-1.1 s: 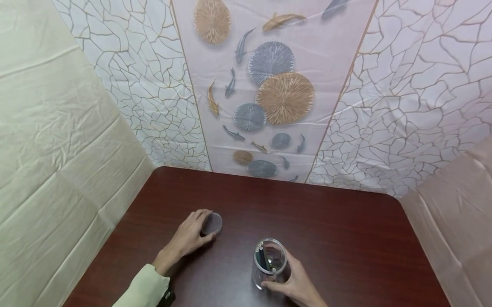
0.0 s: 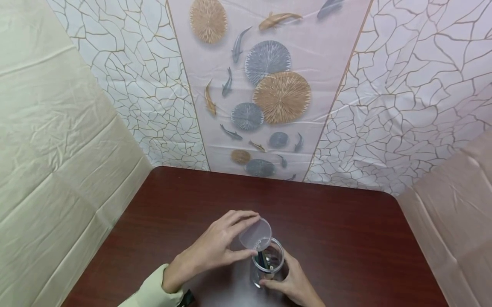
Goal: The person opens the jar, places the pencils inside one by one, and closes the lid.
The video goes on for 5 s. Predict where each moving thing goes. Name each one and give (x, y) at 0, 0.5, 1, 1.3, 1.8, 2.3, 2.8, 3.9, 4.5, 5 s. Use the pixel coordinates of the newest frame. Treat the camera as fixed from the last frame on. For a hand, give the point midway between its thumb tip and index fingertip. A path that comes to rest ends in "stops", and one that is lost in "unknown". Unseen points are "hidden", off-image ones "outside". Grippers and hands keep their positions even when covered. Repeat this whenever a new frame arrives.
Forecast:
round clear plastic jar lid: (254, 234) (264, 249) (268, 254) stops
left hand: (264, 234) (273, 249) (277, 254) (278, 254) (278, 252) (277, 253) (279, 256) (274, 251) (279, 254) (279, 250)

